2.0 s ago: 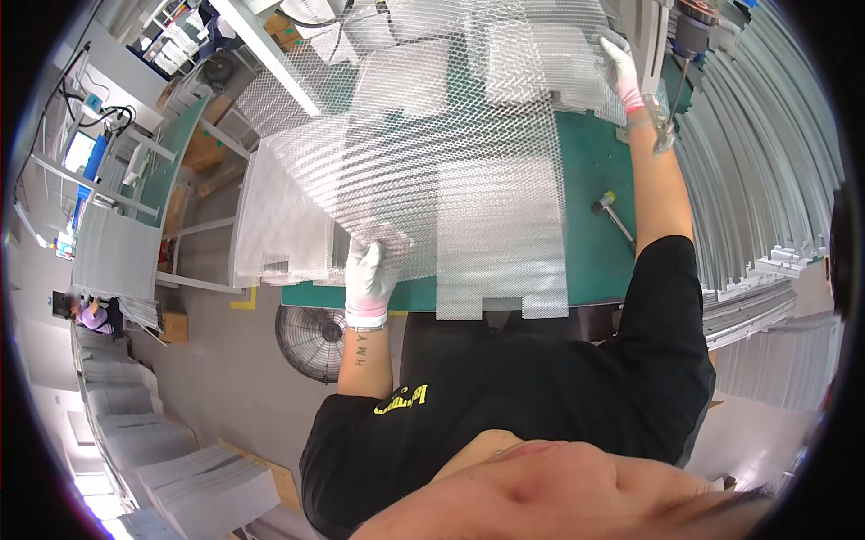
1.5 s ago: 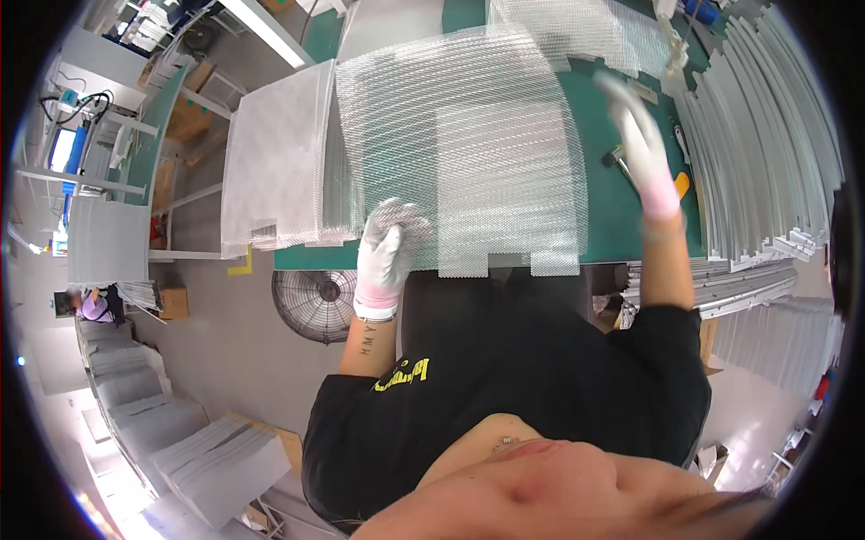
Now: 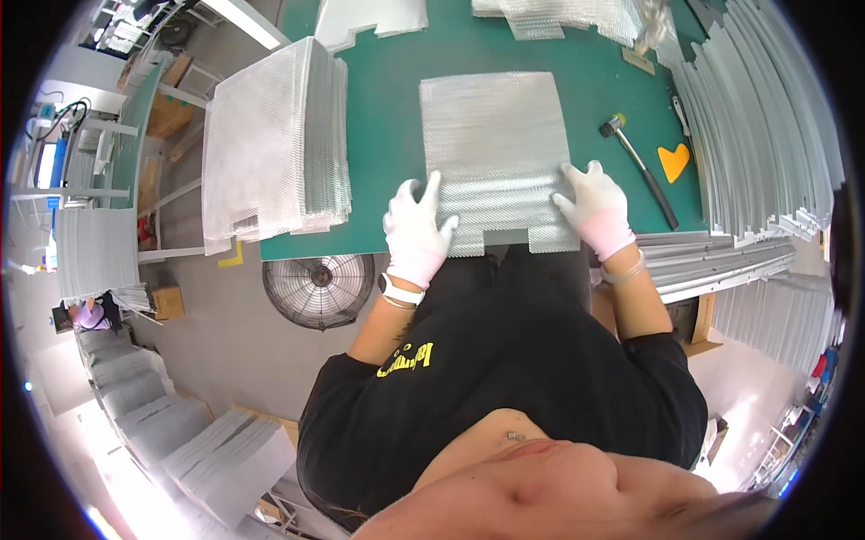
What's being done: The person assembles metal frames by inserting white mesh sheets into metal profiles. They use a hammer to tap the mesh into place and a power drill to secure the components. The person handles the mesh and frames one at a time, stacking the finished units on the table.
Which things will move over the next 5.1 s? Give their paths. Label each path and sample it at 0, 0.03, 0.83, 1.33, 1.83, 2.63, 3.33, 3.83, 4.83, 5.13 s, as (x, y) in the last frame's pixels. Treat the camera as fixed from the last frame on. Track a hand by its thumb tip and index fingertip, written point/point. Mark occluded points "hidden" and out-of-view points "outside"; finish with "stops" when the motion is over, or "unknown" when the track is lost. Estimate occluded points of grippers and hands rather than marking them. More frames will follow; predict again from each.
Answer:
coarse silver mesh sheet: (496, 159) (496, 159) (481, 140) (481, 140) (481, 140) (481, 140) hidden hidden hidden hidden
fine silver mesh sheet: (372, 16) (372, 16) outside outside outside (447, 140) (479, 142) (481, 138) (504, 131) (504, 131)
stack of notched mesh sheets: (557, 13) (557, 13) (557, 13) (557, 13) (557, 13) (557, 13) (557, 13) (557, 13) outside outside
left hand: (453, 218)/(437, 178) (452, 216)/(439, 176) (452, 203)/(441, 168) (454, 199)/(441, 165) (398, 156)/(401, 120) (428, 204)/(390, 159) (449, 183)/(423, 141) (444, 185)/(419, 146) outside outside
right hand: (557, 190)/(566, 171) (556, 181)/(565, 168) (404, 21)/(410, 7) outside outside (537, 187)/(547, 138) (540, 183)/(554, 146) (560, 154)/(567, 129) (583, 3)/outside outside

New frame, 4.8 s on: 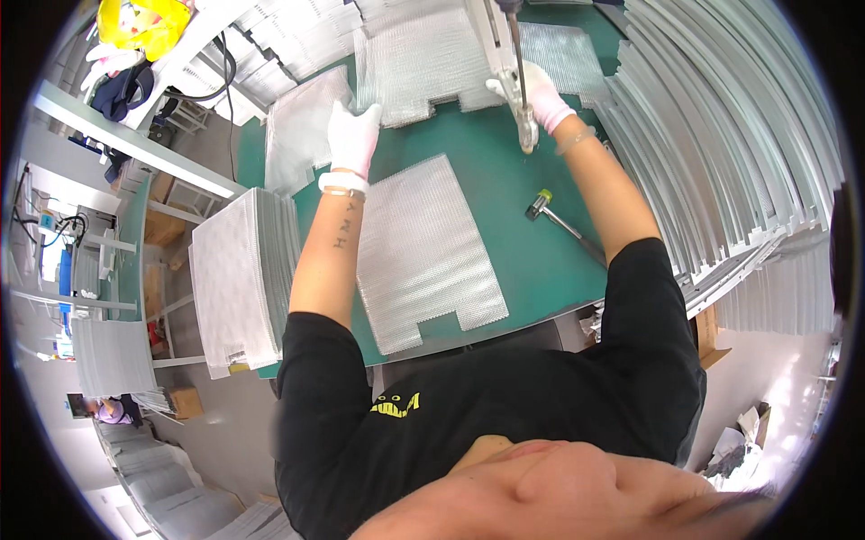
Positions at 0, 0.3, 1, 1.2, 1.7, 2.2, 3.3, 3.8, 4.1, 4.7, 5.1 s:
shiny notched mesh sheet: (564, 58) (564, 58) (561, 58) (560, 59) (530, 45) (439, 55) (418, 248) (420, 249) (422, 269) (427, 271) (428, 276)
stack of notched mesh sheets: (426, 61) (418, 67) (417, 125) stops
olive plastic latch: (559, 118) (559, 118) (559, 118) (559, 118) (559, 118) (559, 118) (559, 118) (559, 118) (550, 113) (464, 372) (453, 359)
left hand: (375, 106)/(347, 92) (362, 104)/(322, 84) (380, 113)/(344, 88) (377, 157)/(344, 123) (408, 159)/(404, 142) (413, 96)/(410, 77) (409, 309)/(370, 281) (405, 308)/(368, 273) (410, 329)/(389, 284) (429, 354)/(445, 353) (442, 353)/(453, 351)
right hand: (489, 83)/(491, 55) (484, 68)/(484, 44) (513, 89)/(537, 83) (520, 104)/(530, 88) (543, 9)/outside (519, 112)/(523, 68) (486, 276)/(490, 245) (506, 214)/(506, 198) (562, 121)/(558, 105) (478, 367)/(478, 363) (467, 343)/(469, 352)

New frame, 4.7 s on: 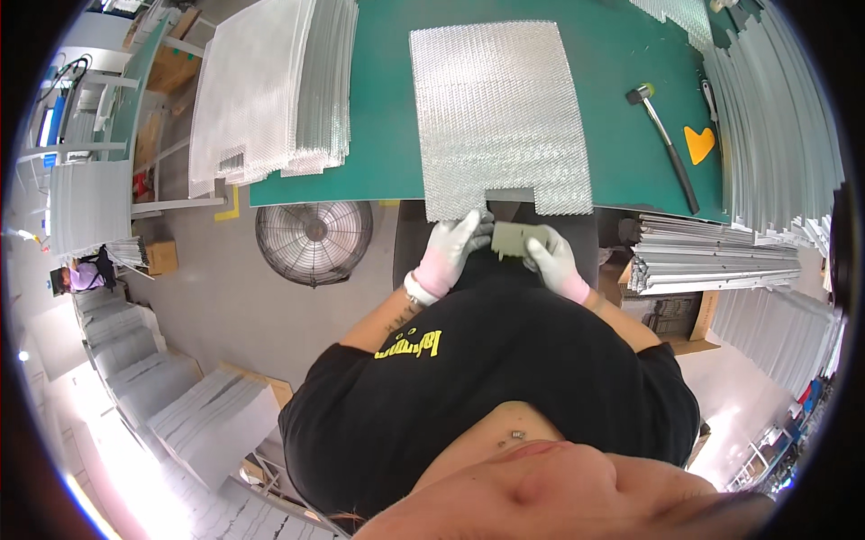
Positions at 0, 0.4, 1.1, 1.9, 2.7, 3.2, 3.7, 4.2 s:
shiny notched mesh sheet: (497, 115) (495, 122) (490, 122) (510, 146) (522, 124) stops
olive plastic latch: (516, 240) (507, 221) (505, 221) (552, 244) (527, 202) stops
bendable aluminium frame profile: hidden hidden hidden hidden hidden (722, 261) (638, 233) (514, 342)
left hand: (471, 212)/(485, 218) (486, 215)/(495, 219) (486, 232)/(499, 233) (546, 217)/(565, 184) (292, 520)/(262, 527) (375, 493)/(397, 447) (578, 229)/(597, 207) (403, 232)/(429, 242)
right hand: (523, 243)/(520, 239) (515, 213)/(511, 225) (527, 210)/(519, 218) (564, 221)/(559, 214) (644, 255)/(640, 245) (628, 251)/(630, 247) (510, 307)/(503, 289) (791, 308)/(780, 288)

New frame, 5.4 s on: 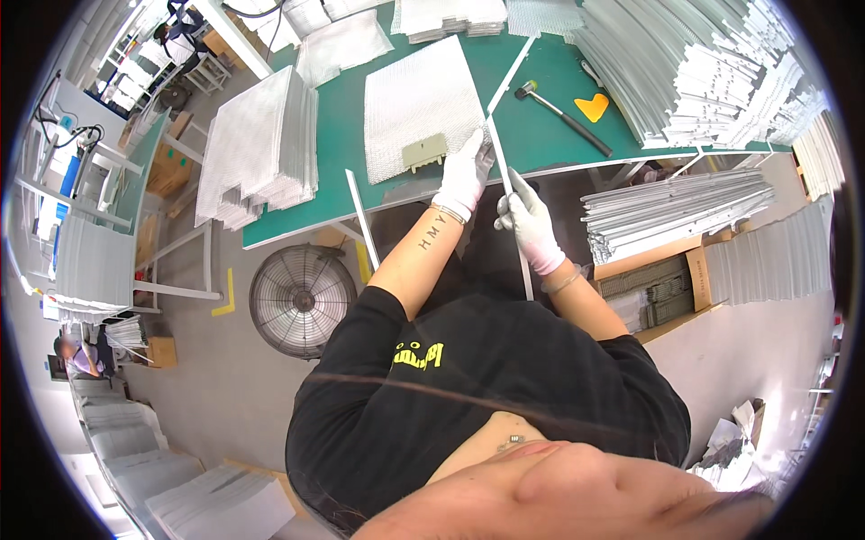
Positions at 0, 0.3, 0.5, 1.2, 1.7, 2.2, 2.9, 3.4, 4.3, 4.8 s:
shiny notched mesh sheet: (422, 108) (421, 107) (406, 117) (406, 113) (409, 73) (342, 16) outside outside outside outside
olive plastic latch: (424, 151) (424, 147) (417, 157) (431, 160) (454, 161) (418, 135) (434, 47) (445, 62) (439, 66) (438, 65)
bendable aluminium frame profile: (506, 182) (504, 181) (500, 175) (524, 217) (530, 218) (420, 249) (427, 159) (434, 161) (429, 155) (427, 146)
left hand: (474, 133)/(482, 128) (477, 129)/(483, 124) (472, 132)/(479, 127) (362, 168)/(360, 147) (375, 182)/(329, 151) (304, 189)/(287, 167) (327, 76)/(315, 71) (337, 83)/(326, 64) (320, 76)/(321, 65) (333, 76)/(334, 56)
right hand: (512, 196)/(508, 171) (509, 202)/(507, 176) (501, 176)/(495, 153) (480, 134)/(475, 131) (515, 139)/(512, 119) (495, 95)/(493, 61) (514, 33)/(515, 2) (520, 48)/(523, 20) (521, 52)/(514, 32) (519, 42)/(506, 23)

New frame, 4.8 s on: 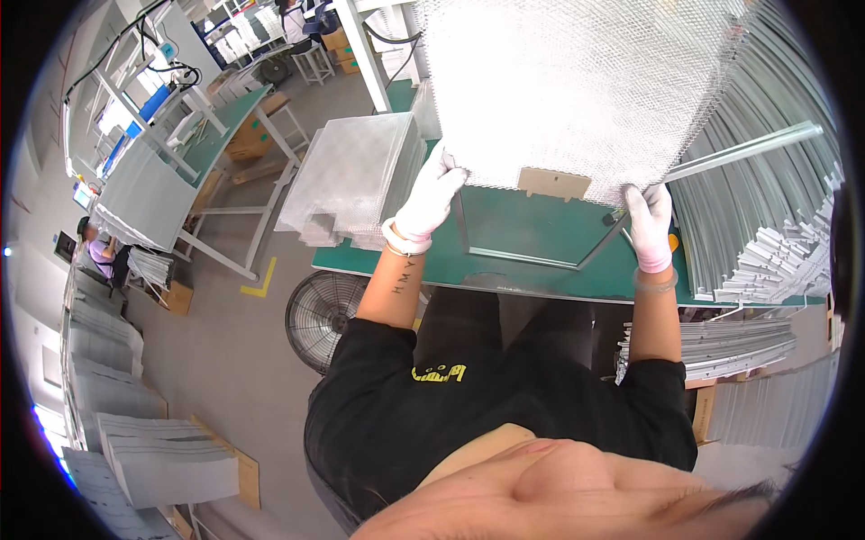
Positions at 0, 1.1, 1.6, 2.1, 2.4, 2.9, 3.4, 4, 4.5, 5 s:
shiny notched mesh sheet: (568, 88) (550, 114) (551, 123) (541, 167) (540, 187) (547, 226) (533, 331) (531, 341) (551, 194) (549, 297)
olive plastic latch: (554, 184) (544, 214) (545, 216) (534, 242) (532, 248) (532, 252) (532, 256) hidden hidden (536, 232)
bendable aluminium frame profile: (523, 259) (533, 252) (535, 250) (529, 252) (531, 254) (547, 232) (531, 249) (581, 256) (565, 203) (534, 227)
left hand: (464, 162)/(469, 142) (460, 137)/(458, 137) (471, 147)/(468, 139) (474, 190)/(470, 180) (474, 197)/(473, 181) (462, 222)/(471, 202) (472, 276)/(489, 266) (569, 269)/(571, 271) (484, 196)/(473, 184) (487, 324)/(504, 323)
right hand: (628, 187)/(623, 163) (633, 156)/(633, 141) (633, 161)/(631, 158) (606, 205)/(607, 191) (599, 213)/(599, 195) (664, 219)/(653, 213) (631, 368)/(651, 351) (621, 367)/(638, 358) (643, 189)/(637, 181) (638, 322)/(634, 313)

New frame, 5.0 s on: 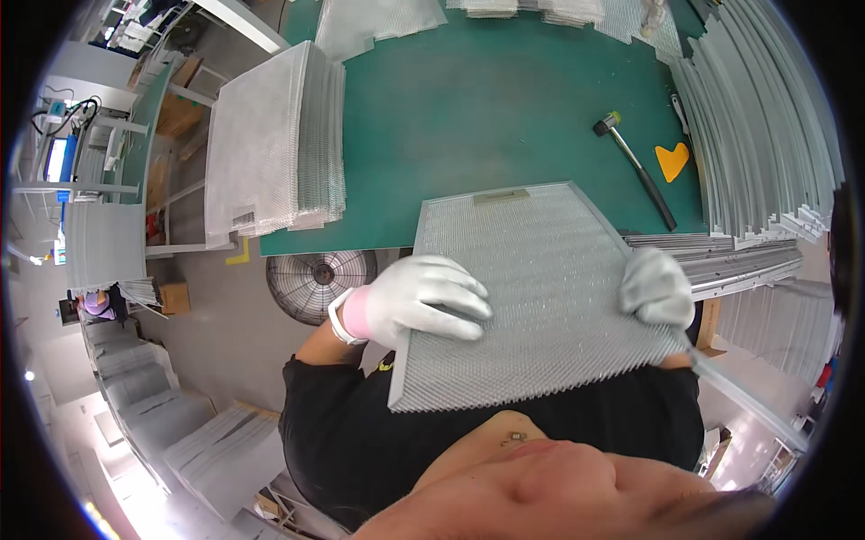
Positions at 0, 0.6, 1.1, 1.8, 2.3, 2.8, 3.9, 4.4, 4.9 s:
shiny notched mesh sheet: (527, 297) (503, 142) (508, 166) (489, 181) (473, 178) (467, 175) (449, 191) (442, 202) (442, 206)
olive plastic latch: (501, 197) (501, 211) (505, 242) (489, 252) (471, 248) (469, 248) (449, 251) (444, 252) (451, 243)
bendable aluminium frame profile: (497, 190) (502, 219) (507, 250) (489, 260) (473, 257) (470, 256) (450, 260) (445, 259) (452, 250)
left hand: (448, 350)/(472, 333) (379, 133)/(376, 128) (375, 101)/(368, 86) (372, 112)/(302, 104) (356, 114)/(327, 94) (352, 108)/(316, 86) (350, 121)/(331, 115) (358, 134)/(331, 124) (378, 142)/(347, 130)
right hand: (642, 325)/(638, 315) (638, 114)/(711, 37) (652, 133)/(587, 80) (557, 126)/(478, 93) (567, 122)/(464, 83) (545, 111)/(466, 73) (461, 117)/(439, 91) (407, 137)/(408, 106) (430, 152)/(419, 117)

